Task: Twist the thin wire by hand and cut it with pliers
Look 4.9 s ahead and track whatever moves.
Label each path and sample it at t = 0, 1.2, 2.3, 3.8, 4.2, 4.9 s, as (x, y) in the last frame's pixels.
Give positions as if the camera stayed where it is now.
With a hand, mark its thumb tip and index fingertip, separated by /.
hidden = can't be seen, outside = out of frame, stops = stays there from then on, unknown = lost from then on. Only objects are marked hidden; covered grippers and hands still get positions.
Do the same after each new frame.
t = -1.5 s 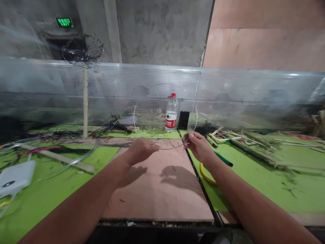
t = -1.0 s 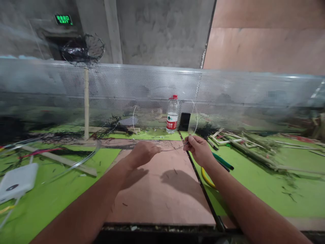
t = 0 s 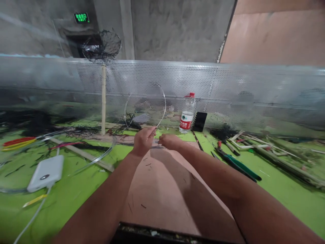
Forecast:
silver wire hoop: (145, 108) (154, 122) (180, 163) (185, 178) (187, 180) (209, 212)
thin binding wire: hidden hidden (211, 135) (205, 137) (213, 133) (182, 147)
left hand: (155, 131)/(156, 127) (151, 128)/(154, 126) (161, 131)/(160, 132) (169, 141)/(171, 135) (169, 136)/(171, 135) (182, 145)/(182, 143)
right hand: (163, 145)/(161, 145) (157, 148)/(155, 148) (212, 130)/(206, 136) (208, 138)/(204, 135) (214, 130)/(211, 132) (185, 150)/(181, 150)

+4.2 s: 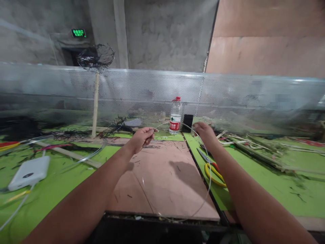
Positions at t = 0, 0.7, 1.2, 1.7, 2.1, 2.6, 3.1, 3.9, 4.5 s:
silver wire hoop: (172, 171) (189, 194) (189, 194) (189, 195) (190, 195) (152, 206) (175, 207) (168, 191) (170, 199)
thin binding wire: (193, 128) (166, 141) (166, 141) (166, 142) (165, 142) (169, 152) (168, 152) (186, 128) (165, 146)
left hand: (155, 131)/(157, 132) (166, 138)/(167, 137) (166, 137)/(165, 143) (166, 136)/(163, 142) (165, 136)/(161, 142) (163, 158)/(164, 158) (166, 157)/(166, 157) (160, 139)/(158, 143) (167, 143)/(163, 149)
right hand: (194, 125)/(192, 128) (169, 142)/(166, 144) (168, 143)/(167, 146) (168, 144)/(167, 147) (169, 144)/(167, 148) (171, 151)/(175, 152) (172, 152)/(172, 153) (219, 117)/(215, 115) (168, 148)/(165, 152)

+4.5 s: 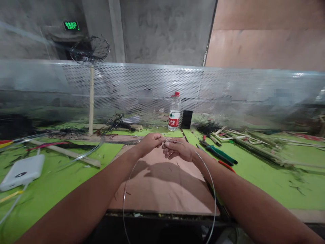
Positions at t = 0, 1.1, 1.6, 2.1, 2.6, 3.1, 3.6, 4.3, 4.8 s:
silver wire hoop: (170, 195) (160, 203) (169, 199) (160, 199) (163, 200) (162, 202) (159, 202) (167, 199) (160, 201)
left hand: (166, 138)/(162, 145) (162, 151)/(158, 152) (158, 150)/(156, 150) (159, 146)/(155, 148) (165, 143)/(162, 146) (165, 144)/(160, 147) (163, 145)/(158, 148) (159, 149)/(156, 149) (157, 149)/(156, 149)
right hand: (167, 144)/(164, 148) (170, 143)/(170, 146) (164, 151)/(167, 154) (178, 129)/(176, 134) (165, 144)/(161, 151) (163, 151)/(165, 152) (168, 145)/(167, 146) (164, 147)/(167, 148) (173, 138)/(173, 143)

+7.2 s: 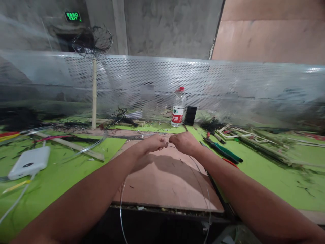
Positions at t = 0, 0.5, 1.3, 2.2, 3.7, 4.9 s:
silver wire hoop: (165, 198) (174, 191) (173, 194) (168, 194) stops
left hand: (166, 147)/(164, 148) (163, 144)/(159, 145) (168, 134)/(164, 138) (168, 134)/(166, 139) (163, 145)/(159, 145) (169, 135)/(167, 140)
right hand: (174, 142)/(173, 144) (171, 147)/(169, 149) (172, 137)/(171, 144) (169, 139)/(163, 143) (171, 143)/(172, 145) (170, 139)/(165, 145)

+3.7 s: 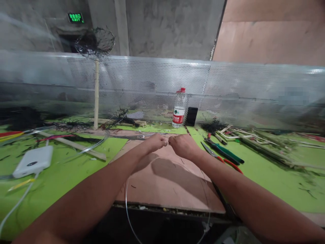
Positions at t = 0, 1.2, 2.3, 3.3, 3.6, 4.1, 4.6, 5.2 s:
silver wire hoop: (169, 195) (171, 194) (162, 198) (167, 195) (175, 195) (173, 194) (165, 199) (169, 196)
thin binding wire: (168, 141) (168, 138) (170, 142) (175, 135) (168, 138) (166, 140) (171, 141) (169, 141)
left hand: (164, 145)/(160, 145) (170, 136)/(168, 141) (164, 149)/(163, 149) (168, 137)/(163, 141) (169, 137)/(165, 141) (168, 138)/(163, 142) (169, 146)/(164, 147) (165, 145)/(161, 146)
right hand: (172, 144)/(173, 145) (171, 139)/(167, 145) (174, 144)/(173, 145) (182, 132)/(183, 136) (173, 139)/(168, 145) (168, 145)/(168, 146) (172, 141)/(172, 144) (174, 143)/(174, 145)

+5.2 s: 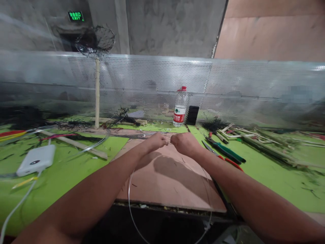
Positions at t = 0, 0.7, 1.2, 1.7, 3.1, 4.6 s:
thin binding wire: (170, 140) (176, 135) (169, 138) (168, 138) (167, 146) (168, 136)
left hand: (166, 144)/(162, 145) (168, 141)/(163, 143) (171, 135)/(169, 140) (168, 135)/(164, 140) (164, 143)/(160, 144) (169, 135)/(164, 140)
right hand: (175, 142)/(175, 144) (183, 127)/(184, 134) (173, 137)/(167, 143) (170, 147)/(168, 145) (168, 147)/(173, 152) (170, 142)/(169, 142)

